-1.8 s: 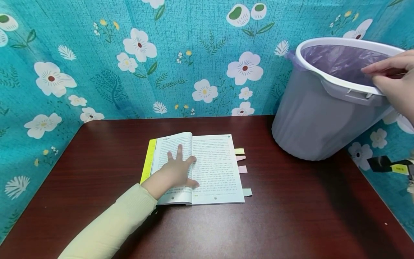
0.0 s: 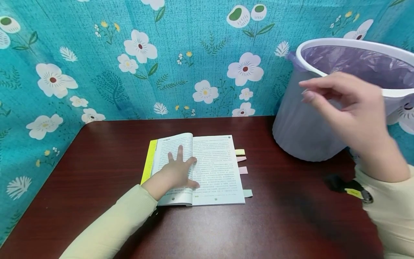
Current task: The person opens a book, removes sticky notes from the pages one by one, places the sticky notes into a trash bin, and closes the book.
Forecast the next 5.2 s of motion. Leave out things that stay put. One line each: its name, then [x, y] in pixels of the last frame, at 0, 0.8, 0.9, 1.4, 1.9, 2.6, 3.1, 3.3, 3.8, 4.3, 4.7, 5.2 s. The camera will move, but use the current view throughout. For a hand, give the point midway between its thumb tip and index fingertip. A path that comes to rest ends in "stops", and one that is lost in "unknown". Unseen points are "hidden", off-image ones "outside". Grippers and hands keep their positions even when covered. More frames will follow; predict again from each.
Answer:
narrow yellow sticky strip: [239, 152] [239, 152] [239, 152] [239, 152] [239, 152] [238, 152] [238, 150] [237, 148] [234, 142] [227, 134] [217, 131] [213, 130]
left hand: [201, 173] [201, 173] [201, 173] [201, 173] [201, 173] [201, 173] [200, 171] [198, 167] [193, 160] [202, 153] [214, 151] [217, 159]
right hand: [310, 90] [251, 121] [250, 121] [248, 137] [241, 149] [239, 152] [240, 150] [240, 149] [235, 144] [227, 137] [217, 135] [213, 136]

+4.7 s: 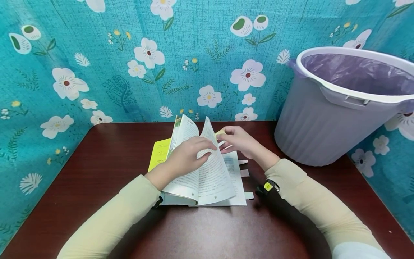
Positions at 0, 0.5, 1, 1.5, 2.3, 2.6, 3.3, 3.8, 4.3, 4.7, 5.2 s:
open book with yellow cover: [198, 169] [198, 169] [198, 169] [197, 169] [197, 169] [196, 170] [193, 170] stops
narrow yellow sticky strip: [220, 133] [216, 132] [217, 133] [220, 135] [231, 145] [231, 146] [230, 152] stops
left hand: [217, 152] [220, 160] [218, 160] [216, 159] [186, 158] [176, 160] [168, 170] [166, 170] [174, 171] [176, 166] [183, 164]
right hand: [220, 138] [216, 138] [217, 139] [220, 141] [232, 155] [233, 158] [235, 164] [238, 170] [237, 174] [229, 175] [223, 179]

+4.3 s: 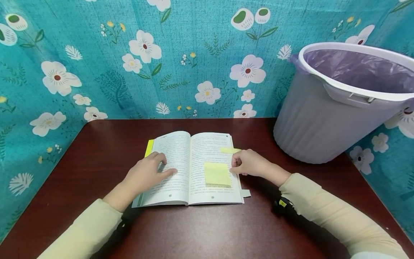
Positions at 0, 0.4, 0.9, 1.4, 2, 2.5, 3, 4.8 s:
square yellow sticky note: [217, 175] [217, 175] [214, 174] [215, 174] [216, 174] [216, 172] [218, 172] [225, 169]
left hand: [172, 170] [174, 165] [181, 163] [196, 180] [200, 186] stops
right hand: [236, 172] [229, 173] [222, 178] [219, 185] [223, 183] [229, 184] [232, 183] [243, 178]

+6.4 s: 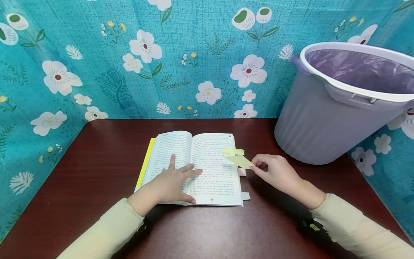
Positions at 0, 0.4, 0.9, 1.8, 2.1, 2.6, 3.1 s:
square yellow sticky note: [239, 160] [241, 159] [250, 144] [265, 130] [272, 124] [284, 115] [289, 109]
right hand: [256, 168] [257, 166] [267, 152] [283, 139] [291, 133] [304, 125] [309, 117]

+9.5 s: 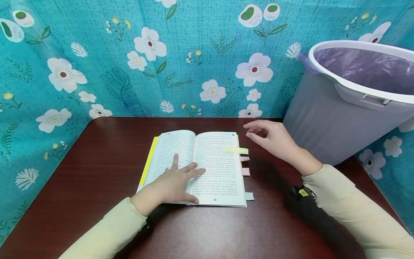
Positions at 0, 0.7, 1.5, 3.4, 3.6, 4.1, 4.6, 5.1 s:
narrow yellow sticky strip: [237, 150] [237, 151] [237, 151] [248, 146] [249, 144] [255, 137] [266, 133] [281, 124]
right hand: [250, 130] [241, 148] [240, 153] [256, 147] [258, 145] [267, 137] [280, 133] [296, 123]

